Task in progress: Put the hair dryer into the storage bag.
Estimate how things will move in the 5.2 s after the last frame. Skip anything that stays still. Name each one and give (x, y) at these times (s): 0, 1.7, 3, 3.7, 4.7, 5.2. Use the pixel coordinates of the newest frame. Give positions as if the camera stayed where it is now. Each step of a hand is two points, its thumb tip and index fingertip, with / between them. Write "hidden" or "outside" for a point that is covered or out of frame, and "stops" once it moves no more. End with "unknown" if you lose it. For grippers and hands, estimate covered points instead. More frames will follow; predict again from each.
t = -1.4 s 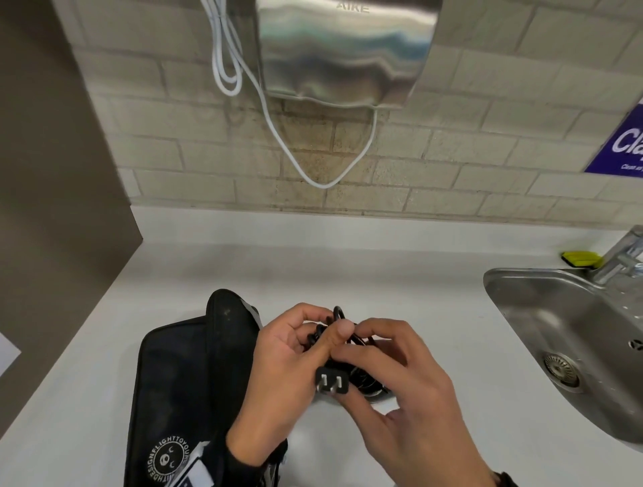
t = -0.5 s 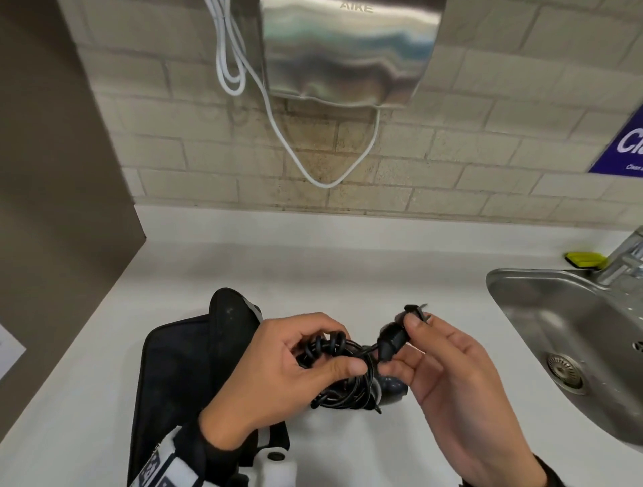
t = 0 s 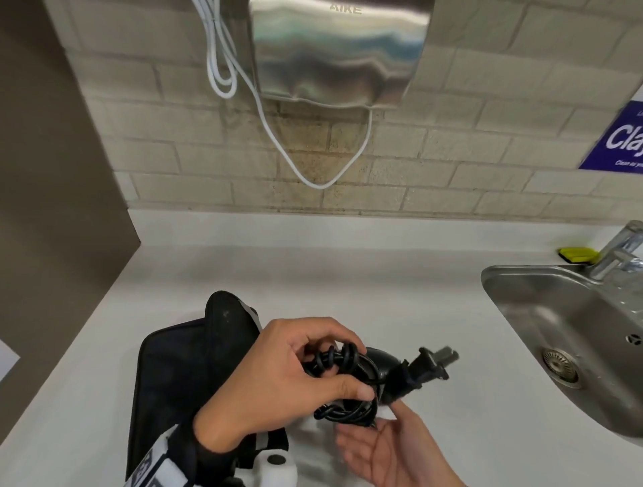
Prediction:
black hair dryer with power cord: (367, 380) (504, 290) (344, 295) (278, 297) (262, 326) (267, 326)
black insulated zip bag: (191, 382) (231, 353) (247, 337) (263, 368) (278, 376) (292, 377)
left hand: (374, 391)/(367, 356) (252, 249)/(254, 236) (249, 193)/(238, 164) (283, 402)/(279, 393) (293, 437)/(291, 411) (278, 422)/(259, 348)
right hand: (373, 382)/(332, 422) (587, 199)/(570, 174) (333, 347)/(323, 325) (302, 341)/(284, 305) (291, 362)/(291, 335) (347, 304)/(336, 339)

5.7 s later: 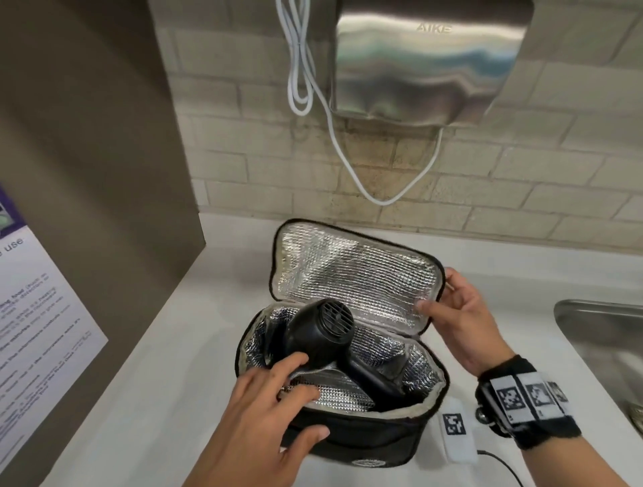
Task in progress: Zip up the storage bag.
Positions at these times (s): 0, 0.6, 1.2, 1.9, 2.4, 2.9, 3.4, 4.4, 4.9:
black insulated zip bag: (344, 382) (339, 383) (331, 383) (326, 380) (328, 368) (333, 368) (346, 359) (338, 376) (338, 382)
left hand: (325, 441)/(319, 408) (320, 375)/(297, 382) (432, 286)/(422, 280) (421, 329)/(415, 327) (416, 327)/(407, 326) (417, 314)/(408, 315) (451, 451)/(428, 453) (345, 429)/(350, 442) (217, 411)/(229, 409)
right hand: (415, 307)/(419, 279) (426, 387)/(438, 408) (447, 386)/(435, 402) (431, 347)/(420, 345) (449, 360)/(445, 365) (396, 446)/(404, 449) (401, 452)/(408, 461) (412, 415)/(412, 401) (420, 424)/(420, 414)

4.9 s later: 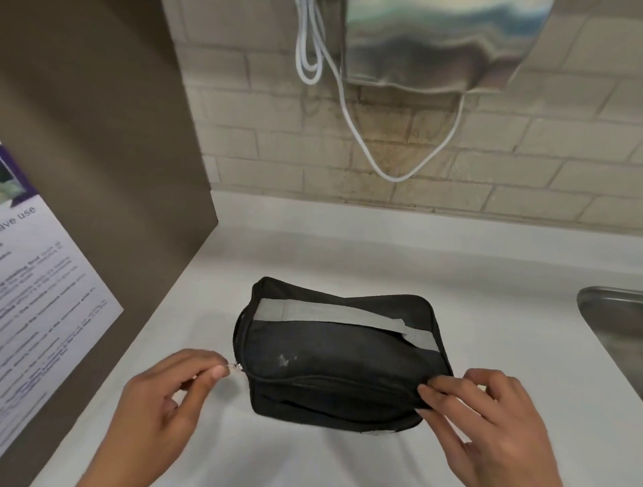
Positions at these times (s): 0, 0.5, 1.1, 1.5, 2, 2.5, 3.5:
black insulated zip bag: (340, 356) (344, 358) (346, 360) (347, 361) (338, 361) (342, 360) (260, 274)
left hand: (218, 377)/(231, 377) (226, 373)/(233, 387) (229, 344)/(236, 350) (238, 309)/(249, 312) (223, 382)/(222, 359) (286, 414)/(272, 342) (205, 255)/(205, 269)
right hand: (423, 402)/(423, 393) (255, 387)/(254, 363) (267, 366)/(268, 375) (261, 378)/(262, 390) (464, 387)/(460, 362) (383, 442)/(398, 358) (300, 275)/(303, 284)

